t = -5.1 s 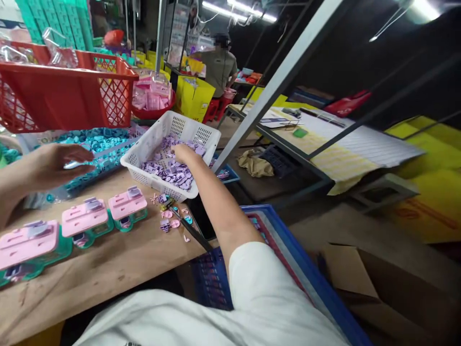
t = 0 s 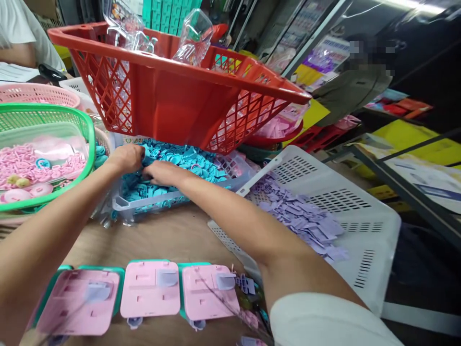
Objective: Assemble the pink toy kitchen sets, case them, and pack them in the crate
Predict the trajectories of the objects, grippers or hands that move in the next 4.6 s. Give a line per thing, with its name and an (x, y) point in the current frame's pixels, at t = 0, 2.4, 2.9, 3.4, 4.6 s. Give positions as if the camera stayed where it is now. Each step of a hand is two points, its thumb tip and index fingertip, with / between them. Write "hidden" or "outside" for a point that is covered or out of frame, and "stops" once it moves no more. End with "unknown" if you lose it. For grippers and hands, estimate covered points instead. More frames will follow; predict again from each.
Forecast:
left hand: (139, 161)/(140, 159) (152, 150)/(141, 146) (147, 159)/(159, 147) (147, 158)/(153, 150) (157, 146)/(153, 151)
right hand: (153, 184)/(148, 183) (172, 143)/(179, 143) (187, 153)/(182, 145) (166, 145)/(172, 145) (201, 175)/(192, 167)

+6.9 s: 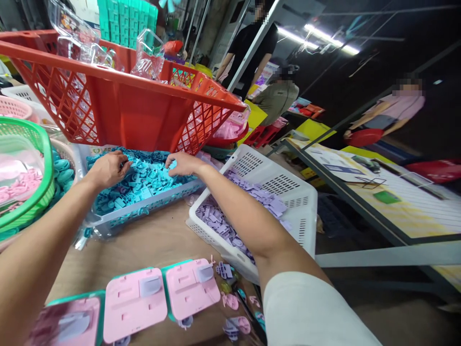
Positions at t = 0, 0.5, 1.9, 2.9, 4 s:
left hand: (131, 163)/(124, 170) (130, 163)/(124, 170) (124, 160)/(116, 169) (128, 167)/(119, 170) (151, 182)/(178, 198)
right hand: (171, 174)/(166, 169) (180, 184)/(169, 172) (177, 152)/(176, 147) (170, 159)/(172, 159) (186, 193)/(194, 193)

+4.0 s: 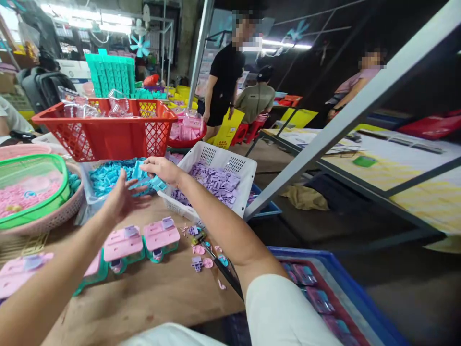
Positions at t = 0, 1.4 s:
bunch of blue plastic pieces: (138, 172) (158, 201)
left hand: (120, 170)/(140, 179) (155, 196)/(153, 188)
right hand: (135, 170)/(141, 171) (149, 175)/(151, 171)

